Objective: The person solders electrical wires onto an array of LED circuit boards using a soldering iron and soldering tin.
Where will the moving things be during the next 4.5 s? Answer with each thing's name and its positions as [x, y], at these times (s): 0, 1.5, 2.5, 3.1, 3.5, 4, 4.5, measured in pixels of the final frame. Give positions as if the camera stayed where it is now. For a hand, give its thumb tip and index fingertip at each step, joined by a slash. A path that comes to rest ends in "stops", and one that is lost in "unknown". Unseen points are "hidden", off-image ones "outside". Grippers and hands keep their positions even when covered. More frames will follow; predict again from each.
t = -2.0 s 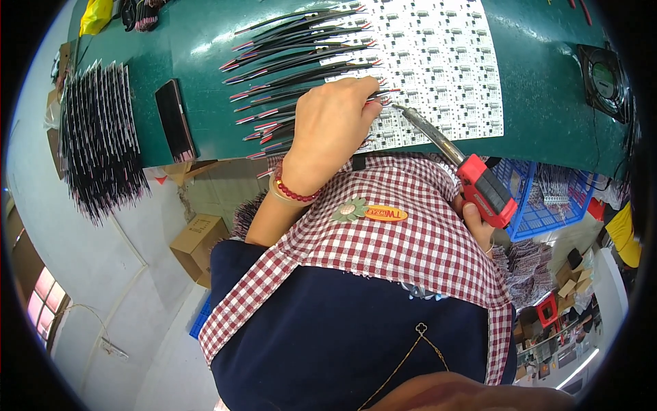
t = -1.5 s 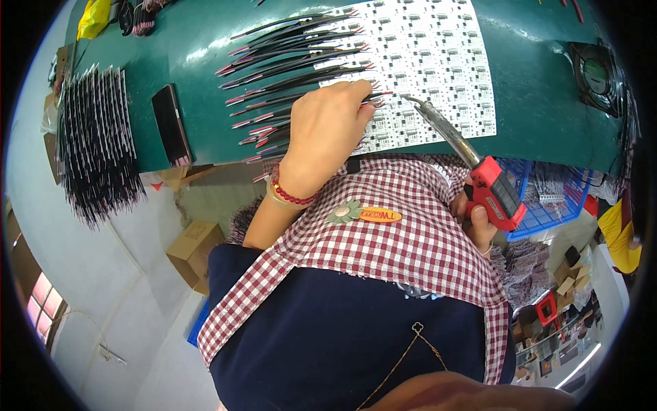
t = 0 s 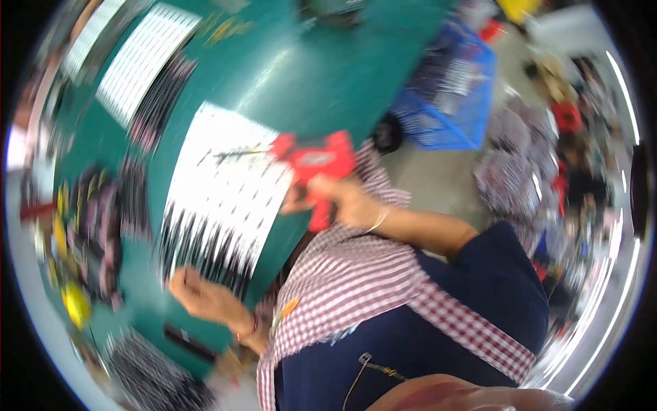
red soldering gun: [308, 162] [347, 185] [349, 183] [348, 184] [351, 188] [355, 191] [354, 184]
left hand: [189, 270]/[188, 265] [249, 237]/[242, 245] [247, 236]/[240, 243] [246, 235]/[240, 242] [247, 237]/[241, 240] [248, 236]/[240, 238] [247, 244]/[239, 244]
right hand: [312, 179]/[293, 183] [363, 211]/[353, 198] [367, 208]/[359, 197] [363, 212]/[356, 204] [368, 213]/[363, 207] [370, 218]/[362, 209] [368, 212]/[367, 212]

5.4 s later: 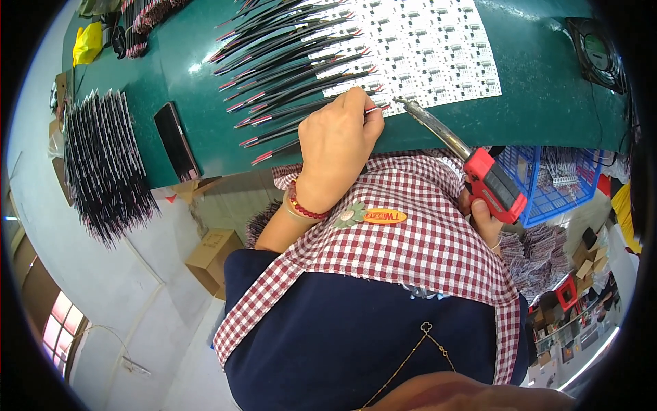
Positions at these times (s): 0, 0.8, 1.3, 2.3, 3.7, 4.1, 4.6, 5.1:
right hand: [469, 202]/[467, 189] [469, 198]/[467, 183] [474, 199]/[473, 184] [487, 202]/[472, 179] [478, 205]/[470, 190] [473, 207]/[471, 188] [469, 207]/[469, 188] [479, 206]/[473, 190]

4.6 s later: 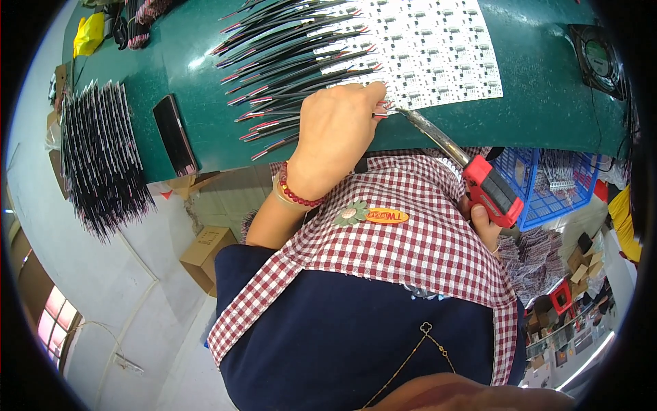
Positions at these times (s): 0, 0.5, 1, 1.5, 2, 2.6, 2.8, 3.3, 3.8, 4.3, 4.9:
red soldering gun: [479, 177] [488, 175] [536, 150] [569, 158] [566, 122] [573, 151] [565, 121] [523, 94] [522, 98] [525, 100] [530, 100]
white LED circuit board panel: [409, 45] [409, 45] [409, 45] [409, 45] [409, 45] [409, 45] [409, 45] [396, 60] [385, 65] stops
left hand: [376, 109]/[370, 104] [374, 109]/[370, 105] [254, 75]/[248, 80] outside outside outside outside outside outside outside outside/[330, 2]
right hand: [469, 207]/[469, 189] [479, 207]/[473, 191] [538, 173]/[512, 145] [566, 183]/[544, 146] [564, 146]/[545, 118] [569, 168]/[553, 143] [561, 135]/[542, 109] [519, 106]/[503, 85] [521, 115]/[504, 91] [522, 119]/[507, 94] [530, 120]/[509, 96]

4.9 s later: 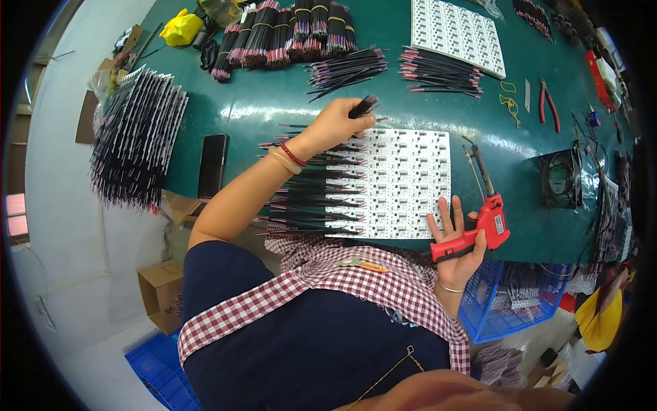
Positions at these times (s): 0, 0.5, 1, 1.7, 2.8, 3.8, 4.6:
red soldering gun: [487, 218] [468, 193] [453, 182] [441, 173] [436, 176] [440, 182] [455, 192]
bunch of black wires with colored tips: [358, 110] [366, 122] [357, 119] [360, 122] [366, 122] [368, 125] [370, 126]
left hand: [376, 123]/[368, 125] [371, 135]/[365, 131] [364, 131]/[351, 125] [363, 132]/[352, 126] [365, 132]/[354, 125] stops
right hand: [484, 232]/[471, 216] [465, 210]/[454, 197] [444, 202]/[439, 191] [431, 193]/[427, 189] [425, 195]/[426, 199] [429, 201]/[426, 198] [441, 210]/[438, 200]

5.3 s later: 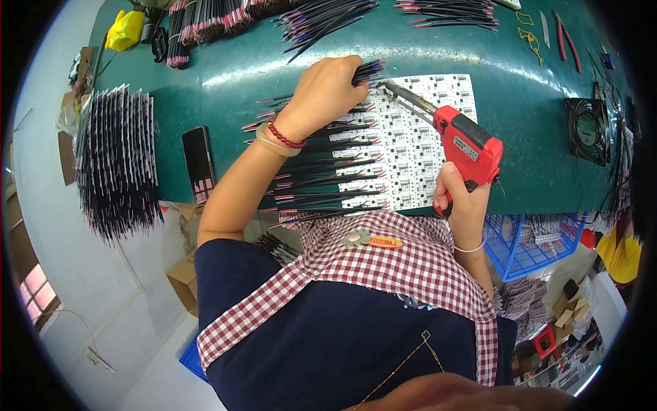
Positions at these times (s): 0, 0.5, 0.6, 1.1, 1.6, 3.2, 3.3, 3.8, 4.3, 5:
red soldering gun: [459, 139] [471, 146] [474, 150] [474, 163] [466, 162] [458, 162] [455, 163] [456, 165] [470, 172] [470, 167]
bunch of black wires with colored tips: [363, 73] [361, 73] [354, 66] [353, 85] [356, 90] [370, 96] stops
left hand: [365, 81]/[349, 76] [362, 81]/[348, 75] [360, 77]/[345, 75] [359, 97]/[346, 88] [366, 99]/[354, 92] [365, 100]/[360, 92] stops
right hand: [444, 164]/[442, 174] [455, 173]/[452, 157] [457, 176]/[454, 175] [461, 189]/[455, 168] [452, 189]/[449, 172] [445, 187]/[443, 177] [443, 188]/[440, 184] [442, 190]/[438, 190] [453, 193]/[448, 200] [450, 189]/[447, 197]

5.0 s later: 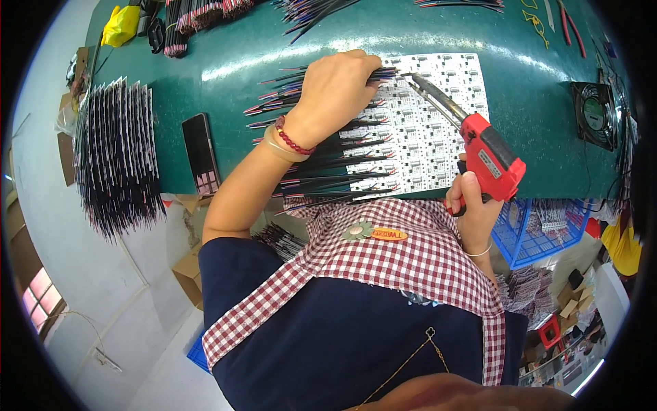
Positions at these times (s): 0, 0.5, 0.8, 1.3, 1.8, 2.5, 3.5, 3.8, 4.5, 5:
red soldering gun: [483, 148] [495, 160] [488, 162] [469, 159] [465, 162] [476, 166] [475, 165] [471, 165] [468, 169] [481, 177]
bunch of black wires with colored tips: [378, 76] [342, 56] [367, 81] [369, 86] [374, 86] [377, 86] [380, 82] [382, 85] [383, 87] [363, 70]
left hand: [376, 79]/[368, 73] [355, 61]/[348, 55] [374, 89]/[364, 80] [372, 95]/[364, 82] [370, 93]/[366, 83] [369, 92]/[363, 85] [375, 89]/[362, 84] [377, 93]/[365, 88] [377, 94]/[366, 89] [366, 80]/[357, 73]
right hand: [463, 171]/[460, 180] [478, 183]/[473, 163] [472, 185]/[467, 166] [454, 183]/[451, 177] [448, 187]/[447, 194] [459, 189]/[458, 169] [459, 187]/[457, 169] [456, 188]/[453, 178] [451, 191]/[450, 191] [464, 198]/[463, 178]

